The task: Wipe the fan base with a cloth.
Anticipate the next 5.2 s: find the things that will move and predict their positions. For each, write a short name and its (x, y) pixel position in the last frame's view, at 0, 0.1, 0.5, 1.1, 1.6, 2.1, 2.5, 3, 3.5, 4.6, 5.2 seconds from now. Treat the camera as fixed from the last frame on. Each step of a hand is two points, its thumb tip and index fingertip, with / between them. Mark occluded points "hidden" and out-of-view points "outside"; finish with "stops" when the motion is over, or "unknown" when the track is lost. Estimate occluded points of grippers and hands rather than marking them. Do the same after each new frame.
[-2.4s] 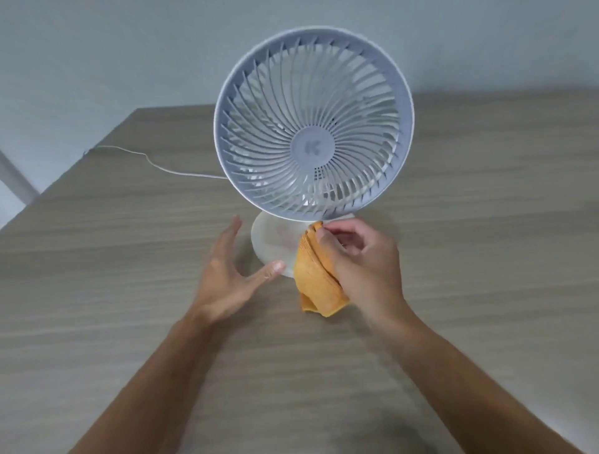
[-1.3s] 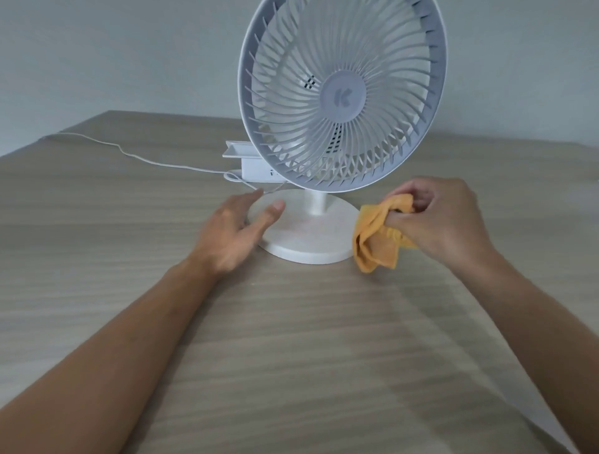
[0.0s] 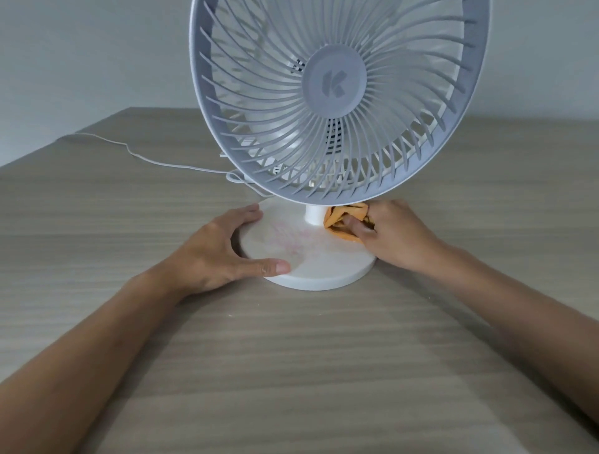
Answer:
orange cleaning cloth: (348, 221) (348, 231) (304, 245) (319, 265) (271, 231) (300, 265) (312, 261) (239, 209) (284, 221) (308, 261) (359, 254)
left hand: (285, 273)/(268, 209) (286, 275)/(269, 210) (275, 285)/(268, 210) (272, 293)/(261, 209) (251, 215)/(264, 210) (243, 203)/(264, 205) (321, 290)/(323, 227) (217, 185)/(214, 180) (276, 208)/(292, 194) (250, 225)/(253, 205) (248, 231)/(244, 211)
right hand: (348, 218)/(357, 234) (352, 231)/(352, 243) (305, 243)/(289, 222) (327, 277)/(295, 244) (279, 231)/(274, 226) (316, 268)/(271, 230) (359, 253)/(347, 223) (355, 251)/(351, 239) (356, 279)/(345, 236) (337, 263)/(331, 221) (347, 259)/(332, 243)

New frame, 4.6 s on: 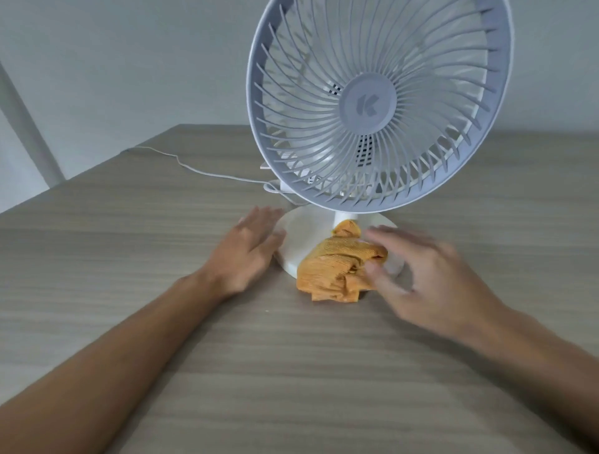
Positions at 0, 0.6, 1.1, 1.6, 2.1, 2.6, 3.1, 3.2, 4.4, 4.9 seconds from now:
orange cleaning cloth: (340, 265) (389, 261) (369, 227) (363, 250) (395, 255) (381, 242) (344, 247) (339, 257) (304, 226) (355, 257)
left hand: (287, 229)/(289, 212) (284, 236)/(280, 218) (287, 237)/(280, 218) (290, 242)/(283, 221) (287, 239)/(282, 218) (286, 240)/(281, 220) (286, 242)/(283, 219) (293, 237)/(283, 213) (296, 226)/(297, 220) (346, 257)/(345, 249)
right hand: (368, 268)/(363, 228) (377, 266)/(363, 250) (367, 214)/(369, 224) (344, 259)/(347, 266) (386, 254)/(370, 239) (378, 235)/(371, 229) (316, 248)/(317, 251) (327, 241)/(324, 244) (387, 286)/(386, 249) (392, 289)/(387, 251)

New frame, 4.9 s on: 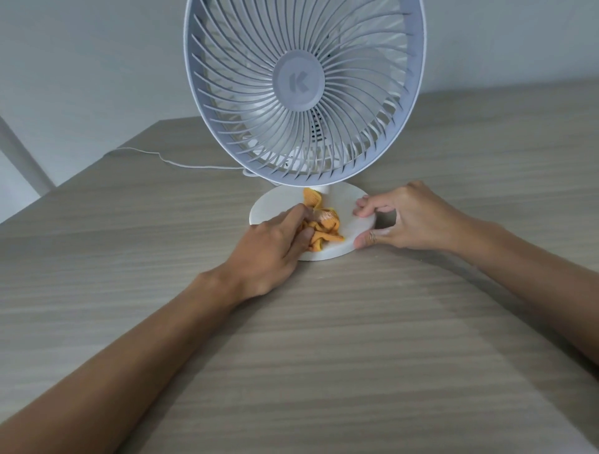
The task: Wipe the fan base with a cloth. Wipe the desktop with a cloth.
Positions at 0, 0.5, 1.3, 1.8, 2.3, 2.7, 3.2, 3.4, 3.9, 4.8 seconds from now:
orange cleaning cloth: (320, 225) (317, 291) (308, 277) (294, 264) (238, 237) (176, 217) (146, 291) (113, 385) (161, 355) (176, 348)
left hand: (311, 225)/(312, 219) (308, 258)/(309, 259) (308, 260)/(294, 235) (265, 214)/(268, 224) (205, 150)/(220, 167) (85, 136)/(104, 160) (66, 312)/(75, 287) outside/(51, 378) (179, 337)/(164, 283) (202, 332)/(182, 281)
right hand: (355, 248)/(354, 217) (361, 226)/(354, 210) (340, 210)/(339, 221) (328, 252)/(320, 196) (288, 211)/(295, 198) (247, 167)/(248, 162) (195, 290)/(199, 280) (169, 393)/(187, 367) (181, 344)/(188, 304) (209, 336)/(209, 303)

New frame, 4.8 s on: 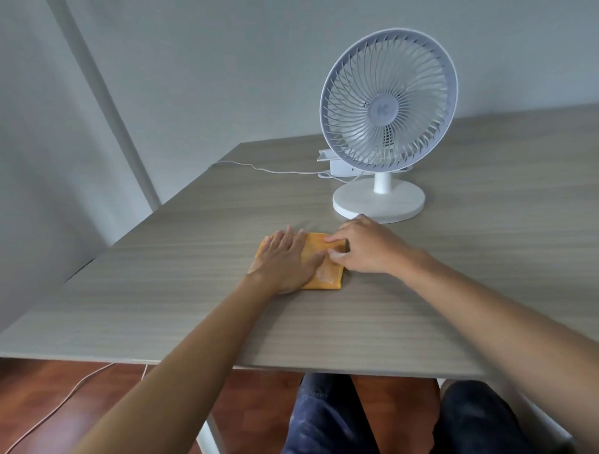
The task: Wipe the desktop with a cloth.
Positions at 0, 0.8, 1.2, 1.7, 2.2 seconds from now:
orange cleaning cloth: (304, 262) (471, 252) (391, 256) (280, 263) (241, 268)
left hand: (321, 251)/(302, 229) (489, 240)/(452, 214) (411, 247)/(379, 220) (292, 258)/(273, 234) (262, 252)/(240, 236)
right hand: (329, 251)/(323, 238) (508, 248)/(493, 236) (422, 245)/(410, 236) (330, 250)/(329, 247) (368, 246)/(372, 247)

